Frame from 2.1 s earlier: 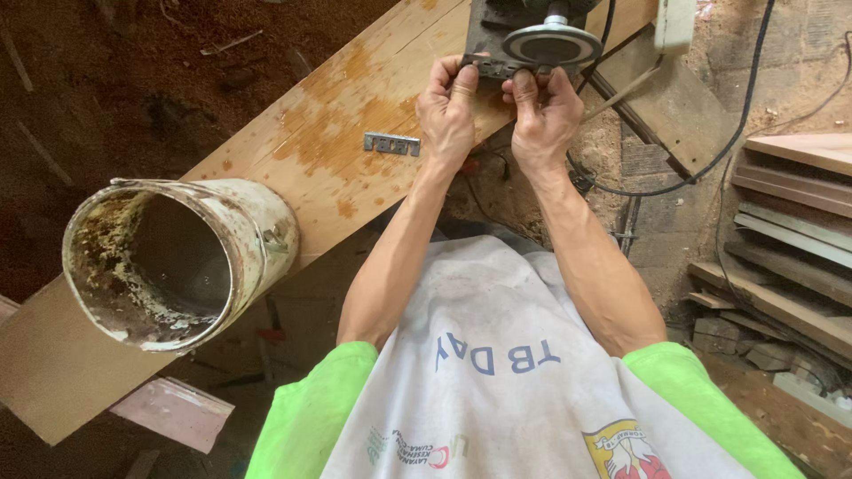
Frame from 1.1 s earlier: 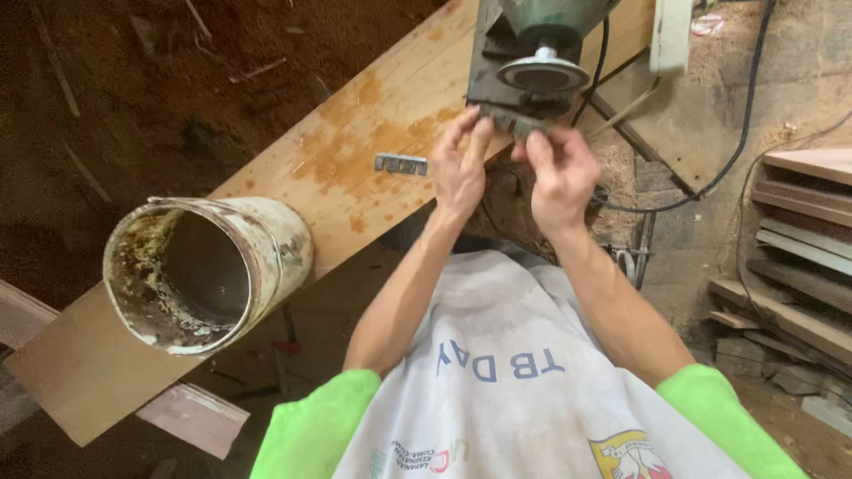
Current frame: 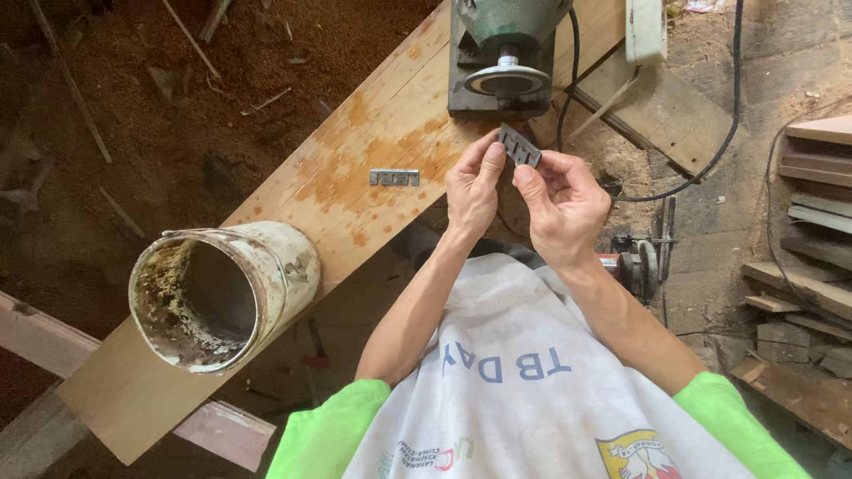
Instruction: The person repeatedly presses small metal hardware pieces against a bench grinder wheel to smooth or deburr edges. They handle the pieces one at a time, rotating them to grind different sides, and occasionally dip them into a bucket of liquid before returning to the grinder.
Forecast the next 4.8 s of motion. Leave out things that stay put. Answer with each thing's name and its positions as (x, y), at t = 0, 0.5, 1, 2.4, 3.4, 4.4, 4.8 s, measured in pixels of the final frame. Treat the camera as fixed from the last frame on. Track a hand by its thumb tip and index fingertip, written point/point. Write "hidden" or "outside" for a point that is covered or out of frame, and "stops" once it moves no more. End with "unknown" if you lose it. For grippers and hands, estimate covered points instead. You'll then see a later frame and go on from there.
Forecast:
slotted metal blade: (519, 146) (509, 165) (505, 145) (509, 94) (511, 96) (504, 96) (462, 146)
left hand: (498, 148)/(500, 128) (485, 165)/(480, 139) (481, 147)/(483, 133) (484, 101)/(485, 91) (488, 100)/(485, 92) (479, 103)/(479, 90) (447, 152)/(445, 132)
right hand: (524, 171)/(535, 157) (534, 166)/(546, 162) (526, 141)/(527, 135) (525, 97)/(530, 97) (530, 100)/(530, 97) (521, 98)/(525, 95) (472, 167)/(480, 152)

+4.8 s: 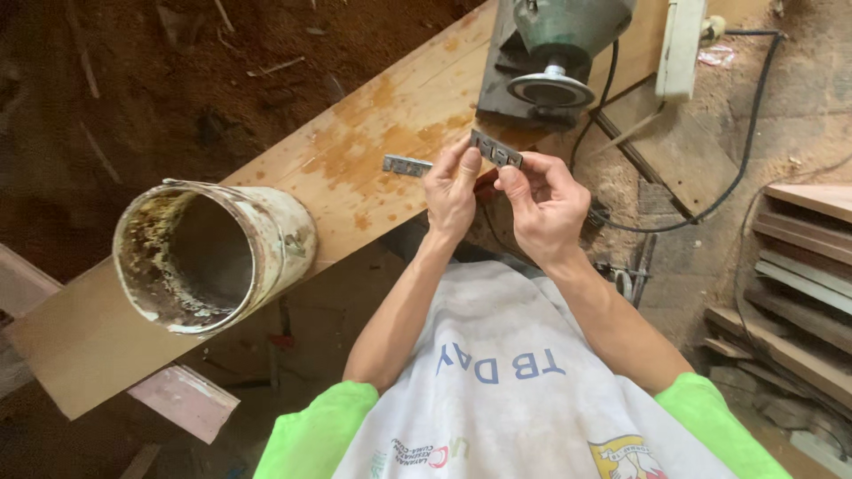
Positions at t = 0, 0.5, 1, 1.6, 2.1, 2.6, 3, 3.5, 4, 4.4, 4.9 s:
slotted metal blade: (495, 149) (507, 158) (513, 163) (514, 174) (508, 145) (510, 95) stops
left hand: (478, 152)/(476, 132) (487, 162)/(494, 142) (492, 165)/(497, 144) (489, 171)/(485, 141) (480, 146)/(481, 123) (482, 94)/(486, 82) (488, 91)/(494, 80) (489, 93)/(495, 83) stops
right hand: (506, 171)/(515, 158) (513, 183)/(526, 167) (518, 191)/(531, 176) (541, 181)/(554, 172) (524, 156)/(531, 152) (526, 103)/(527, 97) (531, 96)/(533, 101) (532, 99)/(534, 104) stops

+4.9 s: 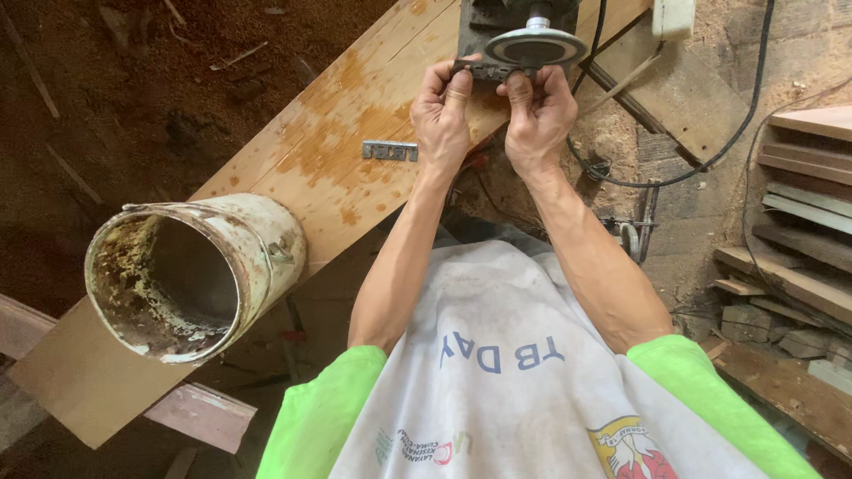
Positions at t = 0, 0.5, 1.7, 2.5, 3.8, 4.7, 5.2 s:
slotted metal blade: (494, 71) (500, 80) (523, 139) (517, 156) (514, 76) stops
left hand: (464, 72)/(470, 64) (474, 89)/(474, 73) (500, 143)/(504, 123) (496, 156)/(490, 121) (490, 78)/(488, 64) stops
right hand: (514, 74)/(521, 84) (523, 86)/(526, 85) (530, 168)/(542, 152) (543, 167)/(558, 153) (541, 82)/(540, 77) (534, 83)/(536, 76) (534, 80)/(536, 74)

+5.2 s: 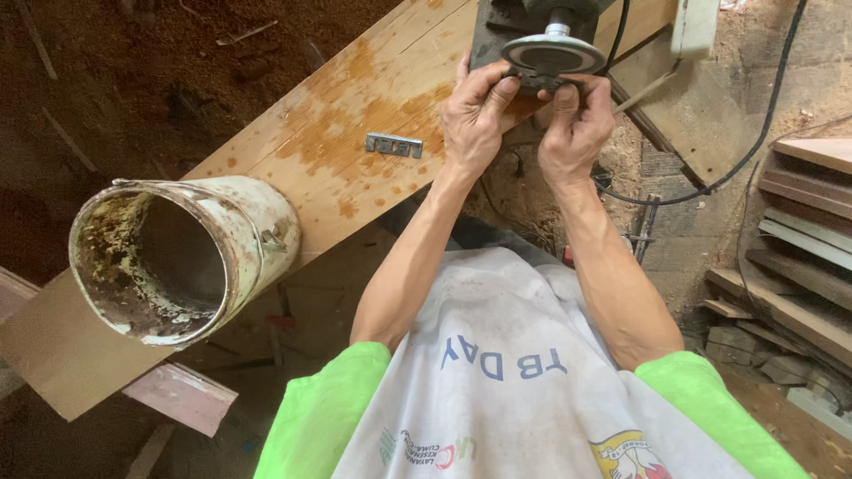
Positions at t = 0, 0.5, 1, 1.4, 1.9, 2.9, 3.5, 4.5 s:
slotted metal blade: (541, 81) (545, 83) (536, 81) (545, 83) (549, 84) hidden (364, 119) (534, 100)
left hand: (514, 81)/(515, 68) (521, 83)/(519, 74) (508, 82)/(510, 67) (515, 82)/(516, 73) (521, 87)/(521, 81) (341, 234)/(345, 224) (349, 130)/(341, 107) (510, 102)/(509, 81)
right hand: (563, 88)/(564, 83) (571, 87)/(567, 83) (559, 85)/(561, 83) (567, 87)/(565, 85) (574, 92)/(571, 92) (202, 266)/(202, 259) (394, 137)/(381, 127) (553, 138)/(556, 110)

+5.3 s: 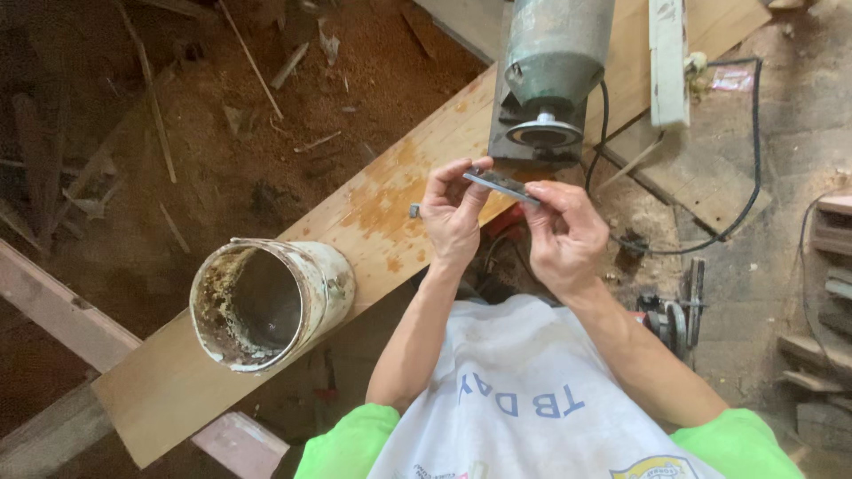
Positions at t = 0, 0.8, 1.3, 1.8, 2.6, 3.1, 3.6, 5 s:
slotted metal blade: (502, 186) (513, 176) (522, 144) (527, 144) (530, 144) (524, 144) (534, 147) (535, 147)
left hand: (482, 181)/(469, 163) (492, 176)/(495, 167) (500, 147)/(500, 142) (506, 146)/(505, 139) (510, 148)/(507, 141) (501, 147)/(501, 139) (513, 149)/(510, 143) (513, 149)/(511, 143)
right hand: (530, 198)/(534, 188) (533, 180)/(540, 177) (542, 150)/(547, 145) (543, 147)/(547, 144) (545, 148)/(550, 148) (538, 147)/(543, 145) (553, 149)/(553, 148) (552, 150)/(552, 150)

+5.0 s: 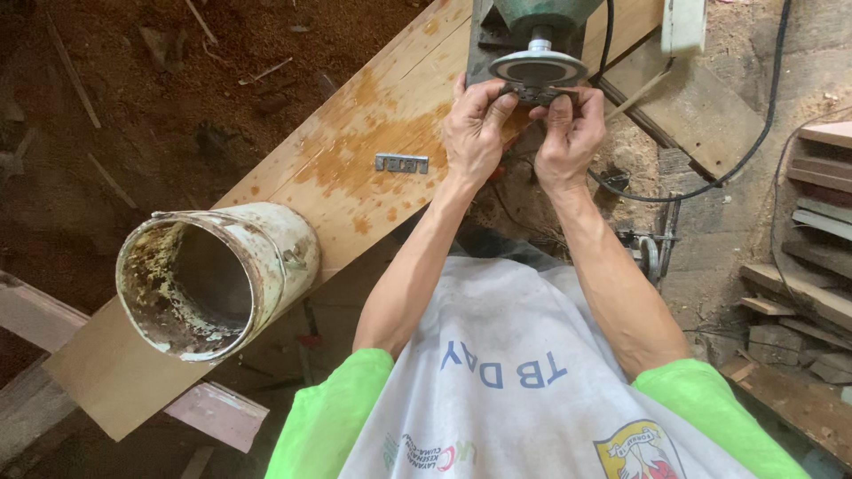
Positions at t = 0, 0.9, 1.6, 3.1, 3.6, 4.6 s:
slotted metal blade: (538, 94) (519, 98) (428, 144) (506, 160) (517, 103) (529, 85)
left hand: (511, 96)/(509, 90) (493, 104)/(494, 88) (417, 151)/(420, 129) (486, 161)/(478, 129) (492, 107)/(497, 96) (504, 87)/(506, 78)
right hand: (559, 99)/(557, 99) (539, 99)/(545, 91) (429, 173)/(443, 152) (538, 170)/(550, 155) (544, 111)/(548, 99) (552, 88)/(552, 88)

